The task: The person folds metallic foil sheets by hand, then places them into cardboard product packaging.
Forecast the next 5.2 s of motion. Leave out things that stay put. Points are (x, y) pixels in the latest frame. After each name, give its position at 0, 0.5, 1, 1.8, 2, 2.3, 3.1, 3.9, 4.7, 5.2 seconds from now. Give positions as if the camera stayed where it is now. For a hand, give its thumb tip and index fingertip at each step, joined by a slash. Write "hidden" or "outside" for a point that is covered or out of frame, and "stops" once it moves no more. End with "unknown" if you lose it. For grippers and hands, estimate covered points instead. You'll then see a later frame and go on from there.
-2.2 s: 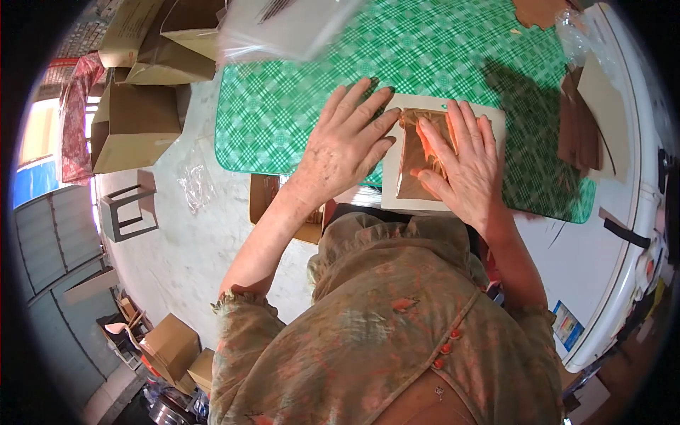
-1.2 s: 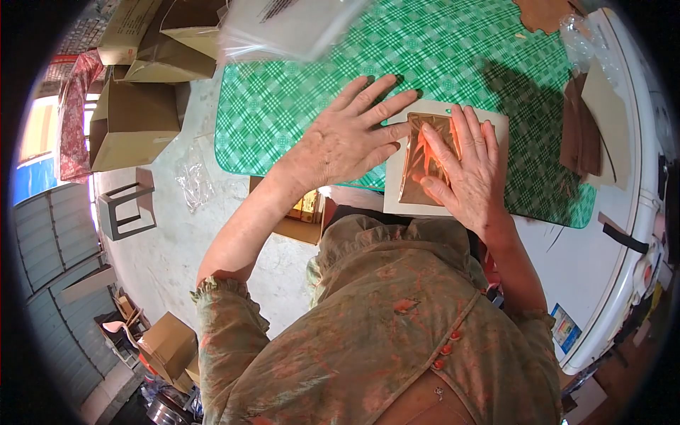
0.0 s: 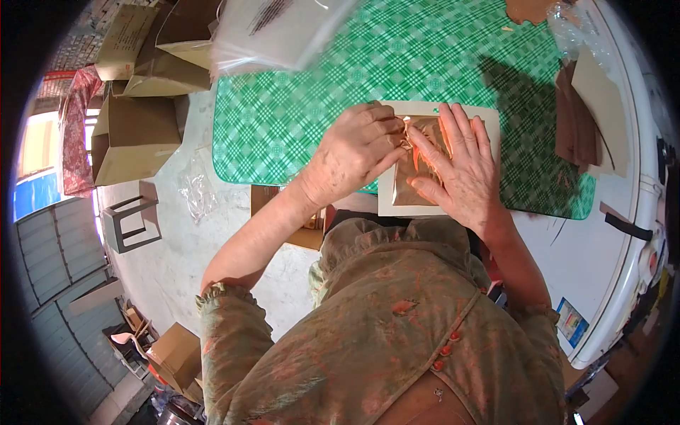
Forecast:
beige cardboard backing card: (438, 159) (438, 159) (438, 159) (437, 159) (439, 158) (434, 159) (439, 171) (449, 178) (487, 178) (488, 178)
folded copper foil sheets: (433, 160) (433, 157) (438, 153) (441, 158) (445, 157) (441, 159) (449, 174) (449, 179) (492, 180) (497, 177)
clear plastic bag: (282, 21) (282, 21) (282, 21) (282, 21) (282, 21) (282, 21) (282, 21) (287, 15) (380, 51) (403, 77)
left hand: (401, 154)/(403, 138) (414, 150)/(429, 114) (469, 180)/(451, 111) (456, 175)/(436, 103) (463, 166)/(444, 102) (458, 163)/(440, 105) (451, 171)/(437, 121) (297, 42)/(284, 31) (378, 97)/(374, 87) (410, 141)/(409, 128)
right hand: (413, 181)/(413, 128) (418, 178)/(420, 131) (424, 161)/(434, 119) (423, 167)/(437, 119) (422, 166)/(438, 115) (434, 164)/(442, 118) (455, 205)/(426, 204) (445, 215)/(449, 193) (499, 208)/(473, 190) (513, 201)/(481, 184)

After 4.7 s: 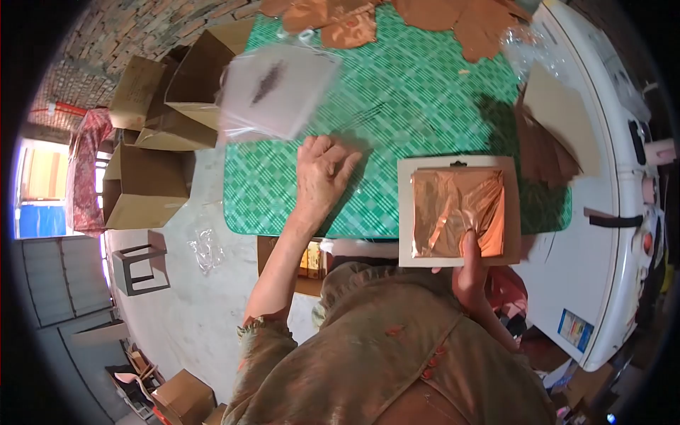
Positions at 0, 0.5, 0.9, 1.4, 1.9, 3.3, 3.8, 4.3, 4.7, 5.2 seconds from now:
beige cardboard backing card: (459, 211) (460, 213) (459, 206) (458, 219) (465, 221) (451, 227) (438, 222) (429, 222) (422, 221) (404, 226)
folded copper foil sheets: (459, 212) (463, 209) (462, 203) (455, 220) (462, 222) (451, 229) (437, 224) (431, 224) (425, 223) (402, 227)
clear plastic bag: (356, 115) (378, 138) (381, 136) (385, 140) (391, 142) (402, 157) (403, 156) (400, 164) (411, 181) (397, 210)
left hand: (354, 158)/(349, 150) (382, 191)/(380, 181) (397, 196)/(394, 174) (406, 190)/(397, 183) (411, 191)/(399, 187) (427, 202)/(414, 199) (423, 197)/(414, 192) (419, 201)/(419, 189) (419, 224)/(416, 220) (344, 253)/(336, 244)
right hand: (467, 235)/(444, 224) (479, 227)/(450, 217) (477, 219)/(446, 216) (467, 237)/(453, 240) (479, 236)/(463, 247) (472, 234)/(454, 245) (455, 235)/(438, 232) (444, 236)/(427, 235) (429, 239)/(414, 238) (410, 257)/(393, 258)

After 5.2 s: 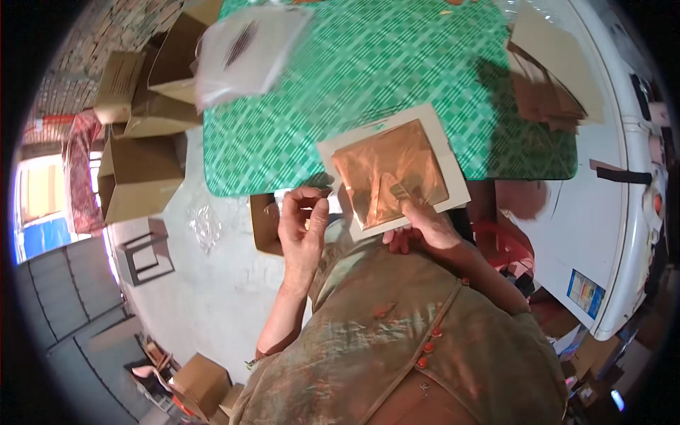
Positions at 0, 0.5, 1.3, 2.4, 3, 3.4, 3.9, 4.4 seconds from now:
beige cardboard backing card: (393, 172) (400, 185) (401, 182) (402, 115) stops
folded copper foil sheets: (390, 173) (397, 188) (396, 185) (396, 117) stops
clear plastic bag: (380, 151) (397, 179) (401, 174) (403, 109) stops
left hand: (325, 203)/(316, 194) (345, 209)/(352, 205) (337, 188)/(349, 176) (359, 149)/(356, 117) (360, 139)/(352, 100) (365, 138)/(351, 98) (364, 136)/(362, 101) (361, 141)/(354, 105)
right hand: (401, 204)/(383, 208) (471, 195)/(455, 188) (462, 174)/(452, 173) (383, 119)/(378, 78) (383, 122)/(377, 81) stops

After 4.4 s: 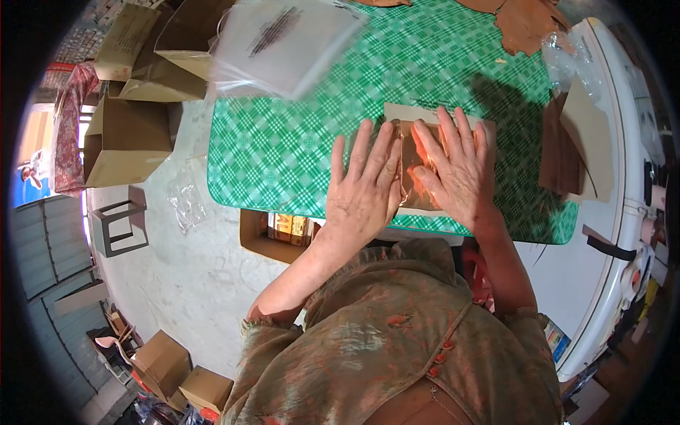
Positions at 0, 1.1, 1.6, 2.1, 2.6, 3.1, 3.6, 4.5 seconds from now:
left hand: (392, 182)/(396, 143) (399, 176)/(396, 128) (395, 174)/(402, 130) (400, 179)/(403, 142) (398, 176)/(409, 146) (398, 176)/(402, 155) (393, 190)/(402, 161) (432, 188)/(440, 143)

